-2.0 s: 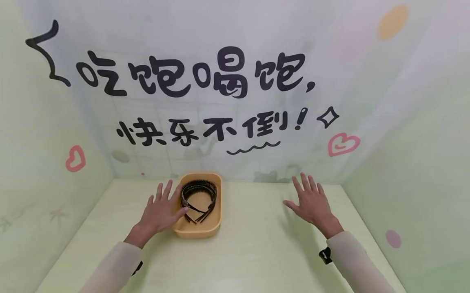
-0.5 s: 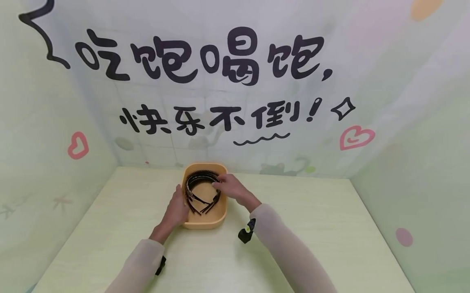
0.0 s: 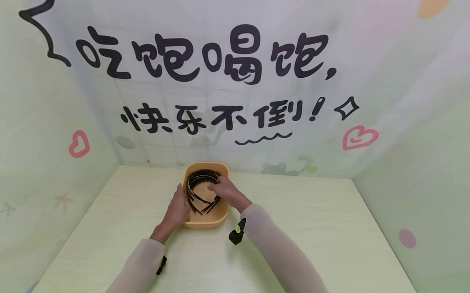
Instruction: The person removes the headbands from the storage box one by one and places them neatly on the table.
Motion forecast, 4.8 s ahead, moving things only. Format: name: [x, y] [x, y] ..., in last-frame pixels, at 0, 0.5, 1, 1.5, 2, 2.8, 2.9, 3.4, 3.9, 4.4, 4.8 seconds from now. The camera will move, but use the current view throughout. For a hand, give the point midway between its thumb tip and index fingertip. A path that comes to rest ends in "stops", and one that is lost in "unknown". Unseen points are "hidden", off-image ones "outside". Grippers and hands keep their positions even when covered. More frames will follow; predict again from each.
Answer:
dark toothed headband: [204, 187] [204, 184] [204, 185] [205, 182] [206, 177] [230, 180] [233, 180] [248, 183] [250, 189] stops
right hand: [206, 182] [210, 177] [210, 181] [214, 179] [217, 179] [240, 178] [243, 178] [257, 181] [259, 186] stops

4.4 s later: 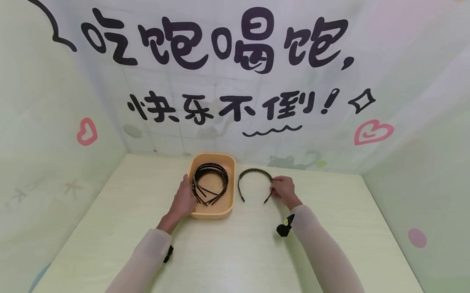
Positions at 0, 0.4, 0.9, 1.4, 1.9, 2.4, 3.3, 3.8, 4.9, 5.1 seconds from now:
right hand: [265, 181] [266, 180] [264, 175] [241, 172] [219, 175] [212, 178] [215, 178] [214, 174] [224, 173] [227, 174]

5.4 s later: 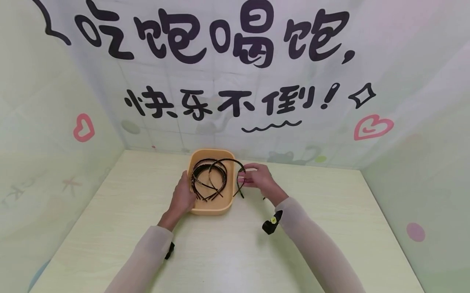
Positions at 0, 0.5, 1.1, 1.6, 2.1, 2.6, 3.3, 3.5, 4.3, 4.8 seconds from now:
thin black headband: [227, 176] [246, 174] [268, 174] [283, 177] [291, 180] [289, 182] stops
right hand: [237, 170] [255, 169] [276, 173] [291, 175] [298, 177] [294, 179] [297, 180] [298, 179] [267, 169] [225, 173]

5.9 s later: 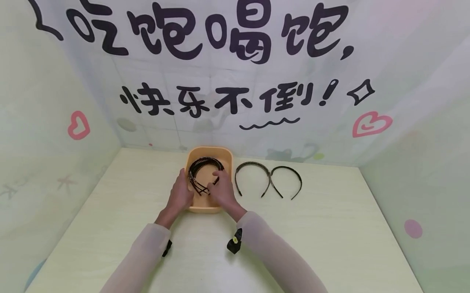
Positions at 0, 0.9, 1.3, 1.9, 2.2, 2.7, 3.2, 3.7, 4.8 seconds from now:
black toothed headband: [206, 175] [205, 175] [209, 172] [215, 161] [212, 161] [212, 155] [212, 147] [215, 144] [245, 174]
right hand: [206, 177] [209, 172] [213, 171] [219, 166] [221, 165] [216, 165] [217, 157] [221, 153] [253, 175]

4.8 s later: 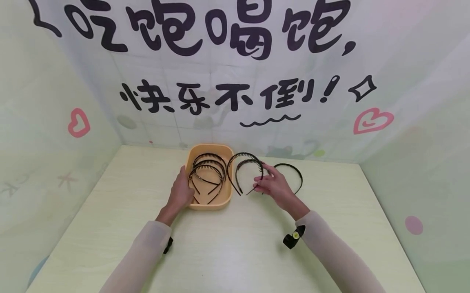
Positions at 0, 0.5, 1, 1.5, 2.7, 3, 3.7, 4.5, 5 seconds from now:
black toothed headband: [245, 172] [254, 187] [253, 208] [252, 211] stops
right hand: [253, 173] [262, 188] [261, 205] [260, 207] [264, 208] [264, 200] [217, 176] [206, 174] [206, 174]

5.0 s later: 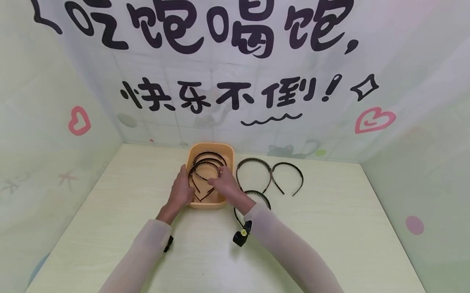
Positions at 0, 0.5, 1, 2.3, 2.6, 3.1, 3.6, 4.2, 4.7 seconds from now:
black toothed headband: [205, 180] [203, 180] [203, 180] [253, 167] [266, 168] [284, 171] [303, 173] [318, 176] [320, 179]
right hand: [207, 173] [205, 172] [207, 171] [261, 163] [275, 164] [292, 167] [310, 172] [323, 176] [325, 178]

